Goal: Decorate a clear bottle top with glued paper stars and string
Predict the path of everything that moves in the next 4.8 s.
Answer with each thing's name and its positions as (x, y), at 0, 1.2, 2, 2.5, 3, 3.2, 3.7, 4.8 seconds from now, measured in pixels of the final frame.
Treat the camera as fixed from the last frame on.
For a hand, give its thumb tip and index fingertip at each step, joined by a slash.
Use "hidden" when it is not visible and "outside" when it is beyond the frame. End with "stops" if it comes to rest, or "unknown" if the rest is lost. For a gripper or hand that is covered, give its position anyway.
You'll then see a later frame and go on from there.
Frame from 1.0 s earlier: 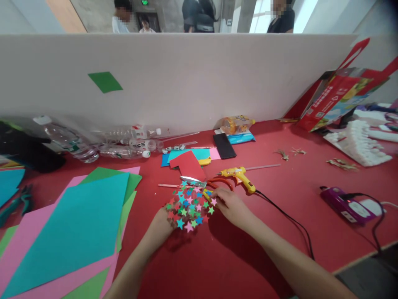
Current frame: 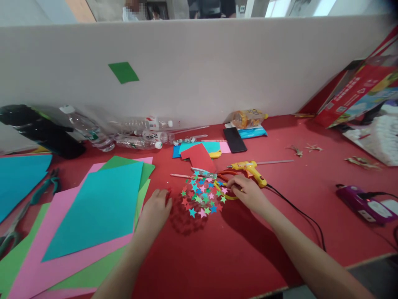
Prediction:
wire string light with white battery box: (177, 142) (177, 142) (181, 139) (184, 136) (200, 167) (199, 168) (200, 162) (202, 164)
left hand: (169, 198)/(172, 198) (177, 181)/(178, 180) (195, 138)/(193, 133) (182, 133)/(189, 139) (195, 162)/(205, 167) (197, 163)/(204, 166) (201, 162)/(202, 158) (204, 169)/(203, 163)
right hand: (235, 187)/(229, 189) (231, 187)/(227, 183) (227, 179)/(226, 184) (234, 171)/(230, 173) (203, 171)/(198, 162) (202, 169)/(199, 164) (202, 164)/(201, 164) (208, 156)/(210, 160)

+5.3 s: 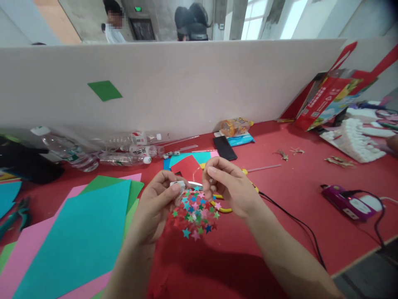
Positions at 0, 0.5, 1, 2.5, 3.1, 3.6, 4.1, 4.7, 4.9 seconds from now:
wire string light with white battery box: (180, 185) (165, 183) (174, 175) (197, 201) (137, 195) (141, 199) (148, 210) (158, 210) (160, 212)
left hand: (183, 182)/(179, 179) (170, 185)/(166, 179) (162, 174)/(173, 175) (198, 203)/(189, 213) (151, 177)/(148, 197) (150, 181)/(141, 200) (159, 188)/(159, 199) (178, 195)/(183, 187) (182, 200)/(188, 194)
right hand: (207, 169)/(210, 175) (226, 154)/(222, 153) (230, 156)/(226, 153) (205, 175)/(206, 177) (228, 160)/(225, 158) (241, 150)/(242, 147) (264, 280)/(262, 283) (189, 205)/(191, 201) (194, 202)/(197, 206)

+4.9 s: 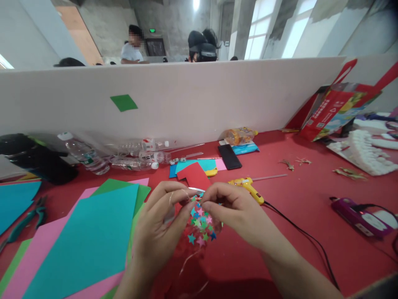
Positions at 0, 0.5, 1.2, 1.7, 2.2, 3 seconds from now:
wire string light with white battery box: (172, 212) (180, 213) (187, 217) (185, 218) (174, 214) (170, 187)
left hand: (191, 202)/(198, 196) (201, 206)/(201, 214) (197, 204)/(204, 201) (198, 205)/(205, 207) (192, 204)/(191, 216) (170, 186)/(169, 190)
right hand: (202, 205)/(205, 209) (207, 206)/(207, 213) (207, 195)/(213, 203) (207, 202)/(208, 206) (206, 213)/(202, 217) (238, 174)/(230, 173)

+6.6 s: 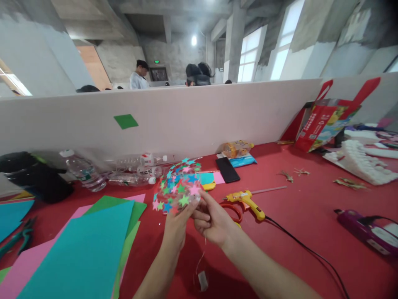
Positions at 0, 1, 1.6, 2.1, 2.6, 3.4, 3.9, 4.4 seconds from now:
clear bottle top with paper stars: (177, 186) (175, 188) (169, 192) (157, 185) (151, 186) (162, 185) (159, 188) (169, 187)
white bottle cap with star cutout: (197, 198) (193, 199) (190, 201) (187, 203) (179, 212) (189, 199) (187, 204) (193, 205)
left hand: (197, 200)/(195, 197) (194, 199)/(193, 196) (187, 197)/(189, 196) (165, 193)/(173, 190) (161, 194)/(171, 191) (171, 202)/(180, 196) (165, 207)/(179, 202) (176, 204)/(185, 198)
right hand: (195, 188)/(197, 200) (195, 193)/(196, 203) (186, 209)/(193, 198) (186, 209)/(189, 199) (183, 216)/(180, 201) (196, 204)/(193, 191) (194, 208)/(188, 195) (194, 209)/(190, 198)

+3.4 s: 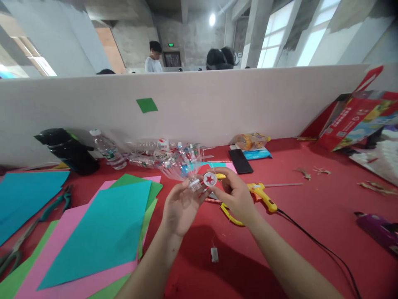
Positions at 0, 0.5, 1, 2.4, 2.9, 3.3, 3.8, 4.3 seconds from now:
clear bottle top with paper stars: (183, 165) (182, 167) (189, 168) (175, 167) (179, 165) (169, 162) (175, 167) (178, 168)
wire string light with white battery box: (215, 252) (218, 252) (219, 250) (217, 259) (216, 259) (222, 257) (227, 257) (226, 250)
white bottle cap with star cutout: (210, 179) (210, 183) (213, 186) (176, 230) (176, 230) (176, 230) hidden hidden
left hand: (190, 181)/(199, 177) (187, 185)/(200, 181) (195, 184)/(203, 180) (182, 175)/(190, 174) (185, 176)/(194, 176) (179, 171)/(186, 173) (194, 179)/(195, 174) (191, 180)/(196, 175)
right hand: (212, 187)/(211, 174) (211, 190)/(207, 177) (210, 191)/(206, 180) (209, 196)/(199, 195) (214, 187)/(209, 188) (209, 202)/(211, 205) (201, 183)/(199, 189) (206, 195)/(204, 198)

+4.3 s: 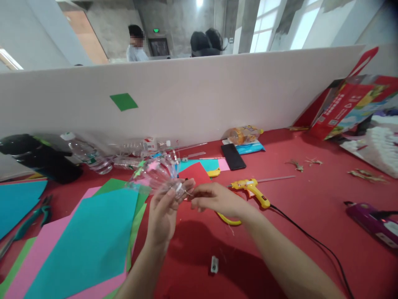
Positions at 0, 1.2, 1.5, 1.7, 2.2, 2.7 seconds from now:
clear bottle top with paper stars: (160, 175) (162, 171) (154, 169) (161, 172) (164, 176) (165, 175)
wire string light with white battery box: (215, 263) (214, 265) (212, 264) (214, 270) (213, 272) (214, 276)
left hand: (175, 188)/(181, 181) (173, 182)/(182, 181) (170, 184)/(178, 180) (178, 186)/(185, 182) (179, 190)/(184, 182) (182, 193)/(187, 187)
right hand: (194, 202)/(191, 205) (195, 195)/(196, 200) (195, 193)/(197, 204) (193, 197)/(193, 203) (192, 202)/(192, 205) (191, 207)/(192, 208)

